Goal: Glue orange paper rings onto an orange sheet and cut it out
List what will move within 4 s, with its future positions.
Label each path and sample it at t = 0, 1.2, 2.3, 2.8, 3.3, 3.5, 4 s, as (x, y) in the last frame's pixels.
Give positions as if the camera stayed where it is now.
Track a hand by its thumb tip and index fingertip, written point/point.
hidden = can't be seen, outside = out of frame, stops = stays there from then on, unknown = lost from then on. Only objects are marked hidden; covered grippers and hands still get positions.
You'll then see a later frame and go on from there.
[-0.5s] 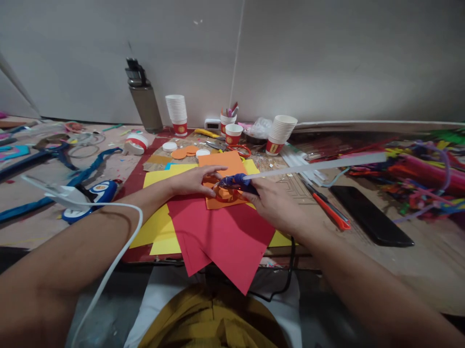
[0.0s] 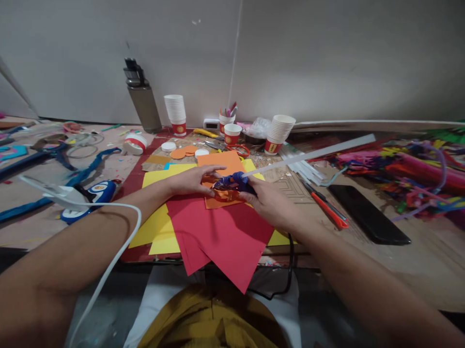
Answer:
blue hot glue gun: (234, 181) (234, 184) (244, 180) (246, 177) (247, 175) (247, 173) (248, 171)
left hand: (215, 195)/(227, 168) (214, 196)/(227, 168) (213, 197)/(226, 168) (198, 168)/(190, 166) (203, 162)/(198, 164) (207, 165)/(204, 167) (213, 167)/(219, 168)
right hand: (240, 191)/(237, 186) (241, 193)/(237, 188) (248, 189)/(246, 185) (250, 187)/(246, 176) (251, 184)/(247, 181) (252, 183)/(248, 180) (255, 181)/(252, 186)

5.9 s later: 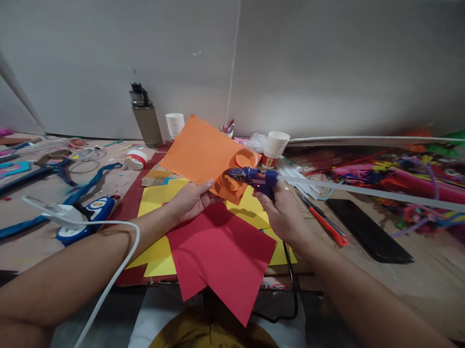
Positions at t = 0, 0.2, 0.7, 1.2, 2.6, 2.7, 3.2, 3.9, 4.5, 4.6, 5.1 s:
blue hot glue gun: (256, 178) (264, 175) (252, 182) (248, 183) (250, 184) (250, 184) (244, 190) stops
orange paper sheet with two rings: (209, 157) (206, 156) (206, 156) (207, 155) (207, 154) (207, 154) (208, 152) (218, 155) (217, 155) (217, 152) (221, 156)
left hand: (213, 180)/(220, 171) (212, 179)/(219, 171) (211, 178)/(219, 170) (210, 176)/(216, 167) (213, 176)/(216, 175) (213, 177)/(217, 174) (209, 172)/(210, 160) (211, 172)/(214, 165) (208, 169)/(211, 164) (206, 168)/(209, 162) (208, 171)/(213, 167)
right hand: (258, 191)/(255, 179) (262, 189)/(260, 178) (254, 196)/(251, 186) (253, 197)/(249, 188) (255, 196)/(252, 187) (254, 196)/(251, 187) (249, 202)/(245, 196) stops

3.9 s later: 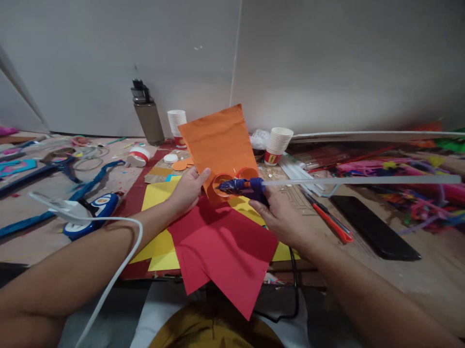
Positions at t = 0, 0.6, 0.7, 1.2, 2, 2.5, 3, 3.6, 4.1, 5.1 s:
blue hot glue gun: (245, 188) (244, 189) (244, 189) (244, 188) (242, 191) (244, 189) (267, 169) (269, 169) (272, 167) (273, 168)
orange paper sheet with two rings: (220, 152) (219, 151) (219, 148) (223, 152) (235, 162) (228, 155) (221, 160) (206, 154) (205, 160) (207, 162)
left hand: (213, 168)/(216, 162) (210, 166)/(213, 160) (208, 164)/(211, 159) (210, 167)/(215, 164) (214, 167)/(222, 168) (210, 164)/(218, 166) (202, 164)/(209, 163) (199, 167)/(208, 159) (204, 174)/(217, 167) (209, 180)/(221, 171)
right hand: (251, 199)/(246, 192) (249, 201)/(244, 190) (250, 200)/(245, 191) (251, 198)/(246, 190) (246, 201)/(239, 188) (251, 199)/(247, 195) (270, 183)/(266, 184) (268, 182)/(264, 173) (270, 182)/(264, 167) (270, 181)/(267, 165)

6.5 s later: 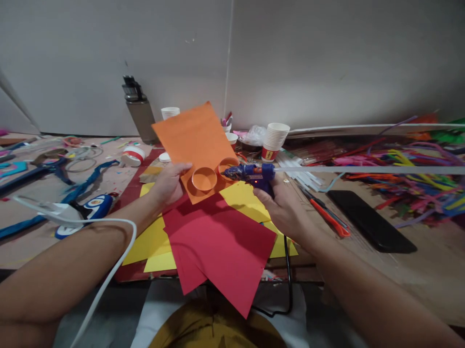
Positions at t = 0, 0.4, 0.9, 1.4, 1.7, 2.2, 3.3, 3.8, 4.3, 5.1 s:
blue hot glue gun: (254, 173) (256, 171) (254, 173) (251, 175) (249, 181) (245, 184) (248, 178) (246, 184) (252, 176) (280, 159)
orange paper sheet with two rings: (198, 149) (203, 147) (211, 140) (222, 137) (224, 133) (225, 141) (240, 147) (238, 145) (240, 150) (211, 140)
left hand: (194, 164)/(195, 151) (186, 152)/(195, 149) (192, 166)/(203, 157) (190, 156)/(206, 154) (188, 153)/(198, 146) (191, 161)/(199, 162) (216, 178)/(213, 171) (212, 176)/(209, 167) (216, 177)/(213, 172) (199, 163)/(197, 161)
right hand: (255, 188)/(251, 174) (257, 186)/(253, 173) (255, 186)/(250, 177) (253, 187)/(248, 180) (253, 192)/(251, 185) (248, 196)/(245, 186) (250, 190)/(244, 184) (250, 196)/(245, 185) (253, 189)/(249, 175) (277, 166)/(275, 171)

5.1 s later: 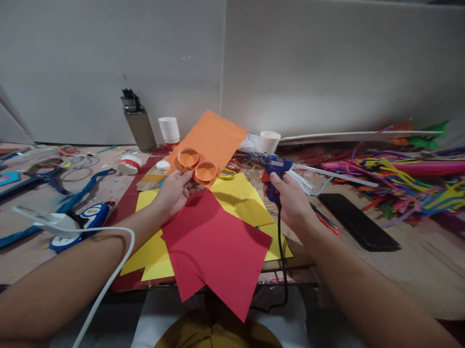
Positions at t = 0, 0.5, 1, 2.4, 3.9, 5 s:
blue hot glue gun: (272, 165) (276, 171) (270, 170) hidden (267, 175) (267, 175)
orange paper sheet with two rings: (206, 149) (188, 138) (165, 124) (125, 116) (172, 110) (179, 123)
yellow-handled scissors: (226, 172) (226, 172) (226, 172) (226, 172) (216, 167) (251, 155)
left hand: (196, 171)/(193, 169) (181, 160)/(177, 159) (156, 152)/(156, 146) (140, 145)/(136, 142) (166, 148)/(162, 142) (168, 156)/(165, 154)
right hand: (268, 173)/(267, 177) (272, 174)/(270, 181) (262, 172)/(266, 179) (239, 135)/(228, 142) (225, 172)/(227, 167) (239, 171)/(241, 149)

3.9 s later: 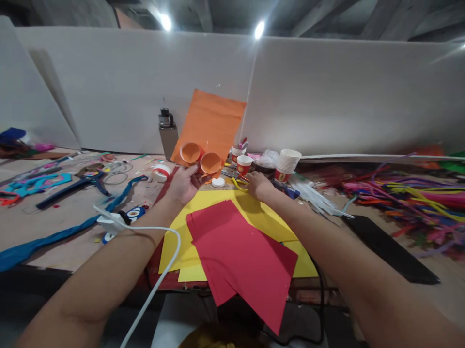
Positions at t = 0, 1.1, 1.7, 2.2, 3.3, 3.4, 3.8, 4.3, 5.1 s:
orange paper sheet with two rings: (209, 131) (213, 143) (220, 142) (226, 144) (229, 144) (230, 145) (233, 146) stops
yellow-handled scissors: (238, 181) (281, 175) (266, 201) stops
left hand: (200, 163)/(197, 157) (200, 170)/(199, 169) (207, 174)/(207, 168) (214, 175)/(212, 168) (216, 177)/(214, 172) (216, 176)/(214, 173) (220, 177)/(218, 175) (220, 177)/(217, 174) (218, 177)/(217, 171)
right hand: (246, 186)/(247, 181) (267, 189)/(267, 167) (257, 203)/(257, 206) (255, 204)/(254, 208) (254, 205)/(253, 210) (254, 205)/(253, 209) (253, 207)/(251, 207) (254, 207)/(255, 212) (254, 208)/(261, 216)

